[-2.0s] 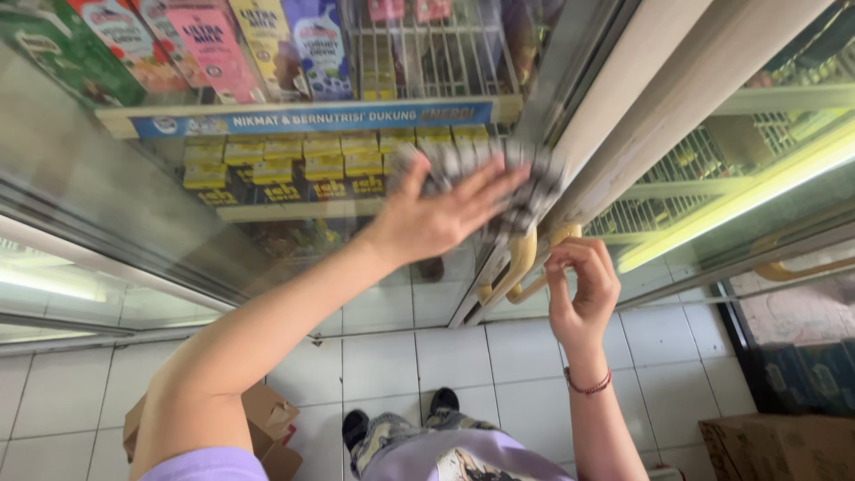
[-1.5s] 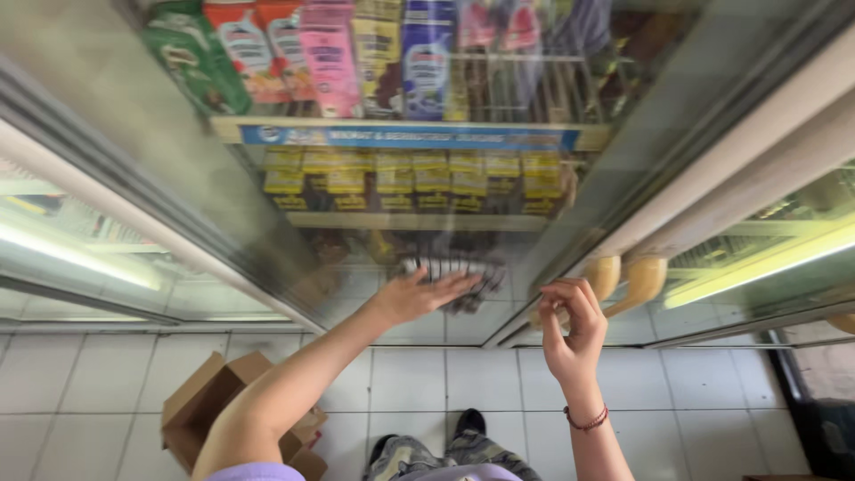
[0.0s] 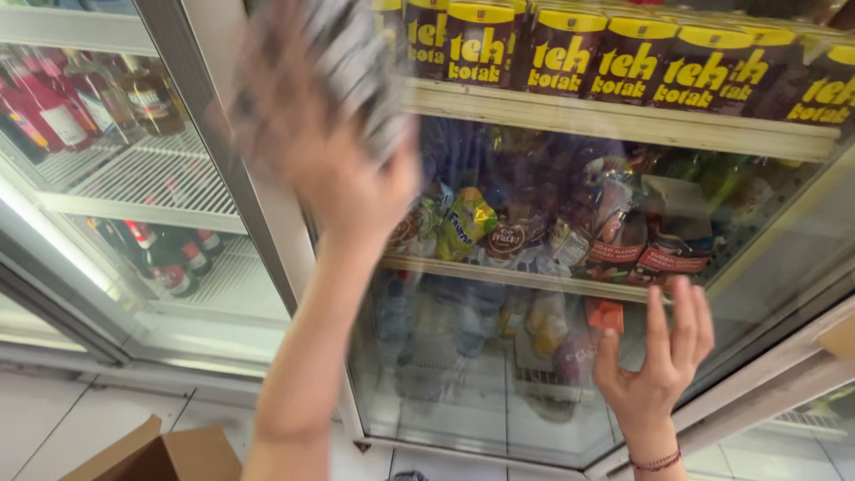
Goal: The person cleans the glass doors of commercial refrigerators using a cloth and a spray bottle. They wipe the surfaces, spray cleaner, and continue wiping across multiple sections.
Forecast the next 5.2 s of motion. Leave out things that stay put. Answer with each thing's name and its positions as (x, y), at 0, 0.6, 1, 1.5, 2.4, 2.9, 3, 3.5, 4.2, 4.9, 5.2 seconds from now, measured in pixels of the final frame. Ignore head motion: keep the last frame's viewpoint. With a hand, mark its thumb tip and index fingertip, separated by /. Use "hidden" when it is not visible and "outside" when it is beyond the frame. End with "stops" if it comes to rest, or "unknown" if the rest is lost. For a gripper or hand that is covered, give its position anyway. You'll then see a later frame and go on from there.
checkered cloth: (334, 73) (392, 51) (633, 361) (805, 146) (617, 286) (434, 382) (425, 329) (386, 366) (378, 388) (461, 329) (443, 434)
left hand: (409, 133)/(363, 70) (463, 128)/(441, 65) (629, 377)/(676, 354) (796, 227)/outside (600, 335)/(643, 315) (424, 381)/(460, 375) (415, 341)/(444, 328) (390, 370)/(414, 357) (391, 400)/(408, 384) (457, 357)/(476, 341) (443, 447)/(471, 441)
right hand: (614, 325)/(649, 293) (649, 356)/(698, 330) (669, 416)/(707, 398) (695, 464)/(720, 443) (629, 480)/(638, 460) (524, 448)/(530, 426) (510, 442)/(515, 420) (477, 438)/(477, 415) (472, 441)/(468, 425) (519, 430)/(525, 406) (544, 436)/(548, 414)

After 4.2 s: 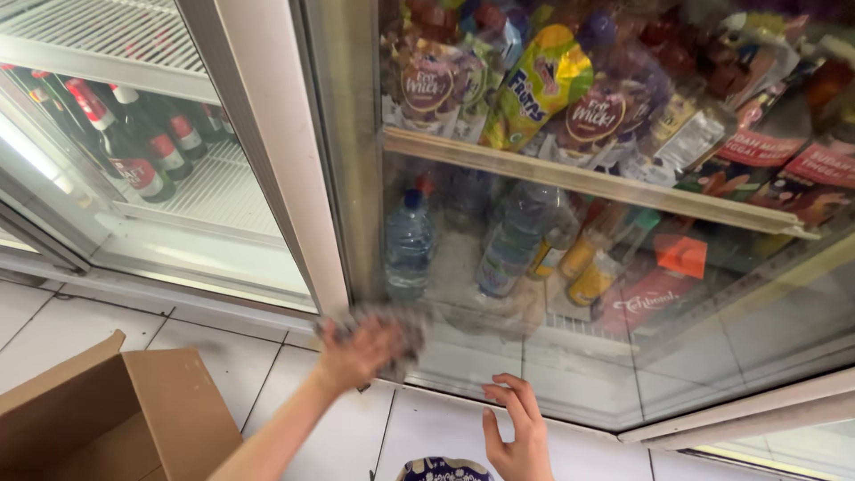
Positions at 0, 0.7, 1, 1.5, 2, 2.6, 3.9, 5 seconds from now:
checkered cloth: (377, 338) (492, 276) (445, 392) (639, 302) (687, 355) (614, 417) hidden hidden
left hand: (391, 353)/(413, 336) (483, 310)/(512, 293) (444, 405)/(476, 401) (625, 323)/(673, 311) (667, 376)/(712, 363) (607, 427)/(639, 421) unknown
right hand: (488, 408)/(485, 390) (549, 402)/(561, 376) (579, 411)/(587, 387) (658, 421)/(674, 404) (726, 452)/(744, 438) (738, 454)/(761, 444) unknown

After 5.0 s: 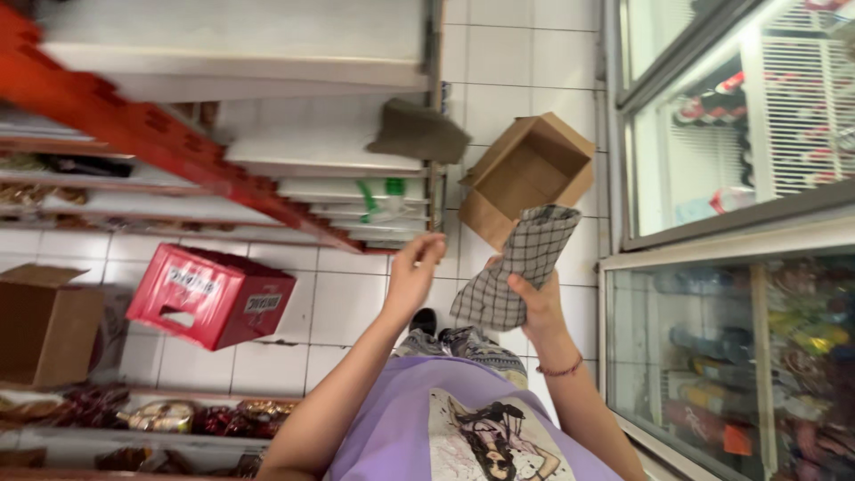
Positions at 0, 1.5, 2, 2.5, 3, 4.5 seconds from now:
checkered cloth: (517, 267) outside outside outside outside outside
plain olive-gray cloth: (419, 132) (708, 421) outside outside outside outside
green spray bottle: (387, 198) (485, 350) outside outside outside outside
left hand: (441, 246)/(445, 240) (489, 322)/(488, 307) outside outside outside outside
right hand: (513, 280)/(511, 242) outside/(765, 460) outside outside outside outside

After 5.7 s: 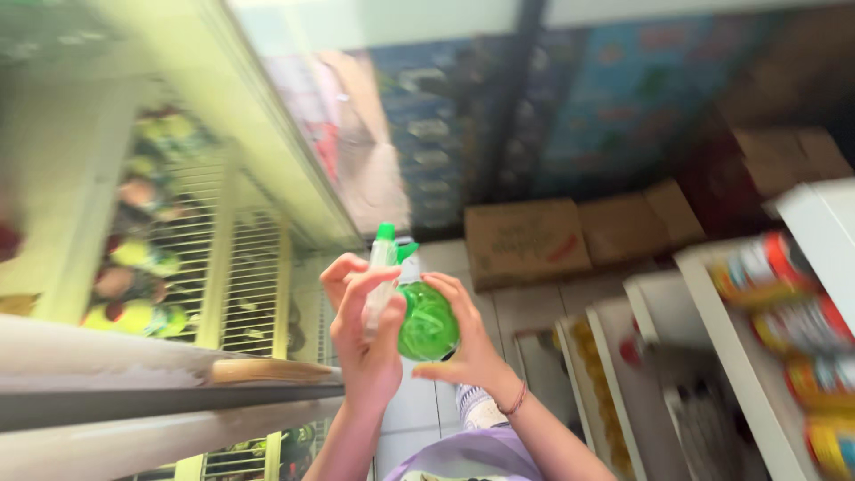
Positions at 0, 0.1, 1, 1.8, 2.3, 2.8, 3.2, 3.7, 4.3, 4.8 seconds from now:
green spray bottle: (415, 305) (335, 326) hidden hidden hidden outside outside outside outside outside
left hand: (406, 304)/(397, 277) (360, 337)/(315, 292) unknown
right hand: (413, 367)/(429, 283) (362, 376)/(372, 282) outside unknown

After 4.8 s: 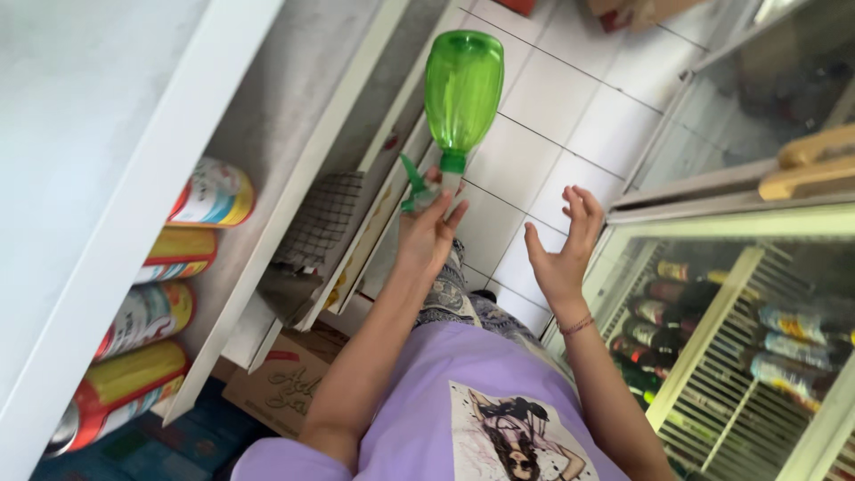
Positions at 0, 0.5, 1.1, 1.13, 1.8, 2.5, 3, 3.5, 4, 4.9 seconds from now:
plain olive-gray cloth: (289, 290) (289, 290) (289, 290) (289, 290) (223, 185) (506, 160) (727, 296) outside outside hidden
green spray bottle: (458, 114) (389, 63) (355, 21) (355, 21) (355, 21) (355, 21) hidden hidden hidden hidden
left hand: (448, 193)/(439, 171) (418, 106)/(404, 98) (415, 144)/(404, 131) (405, 151)/(397, 138) (232, 201)/(226, 196) (481, 151)/(485, 95) (745, 263)/(784, 243) outside outside unknown
right hand: (529, 225)/(567, 187) (507, 198)/(532, 155) (431, 135)/(437, 103) (419, 131)/(424, 103) (269, 148)/(242, 120) (539, 117)/(521, 113) (792, 321)/(820, 304) outside outside unknown

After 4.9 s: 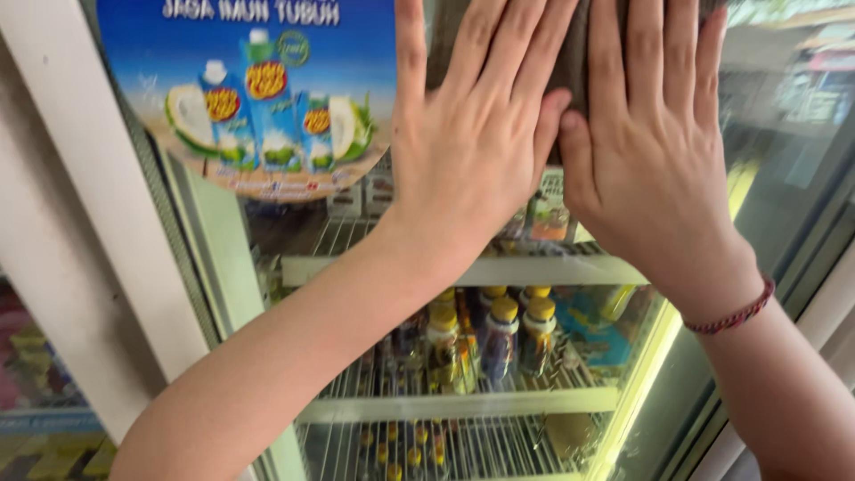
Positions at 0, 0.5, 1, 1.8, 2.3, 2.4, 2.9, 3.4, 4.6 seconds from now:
plain olive-gray cloth: (568, 47) outside outside (706, 60) outside outside (290, 15) (371, 413) (633, 187)
left hand: (559, 89)/outside outside unknown
right hand: (566, 114)/outside outside outside (684, 158)/(761, 57) (486, 30)/outside (419, 32)/outside (254, 123)/outside (372, 442)/(375, 386) (638, 211)/(658, 156)

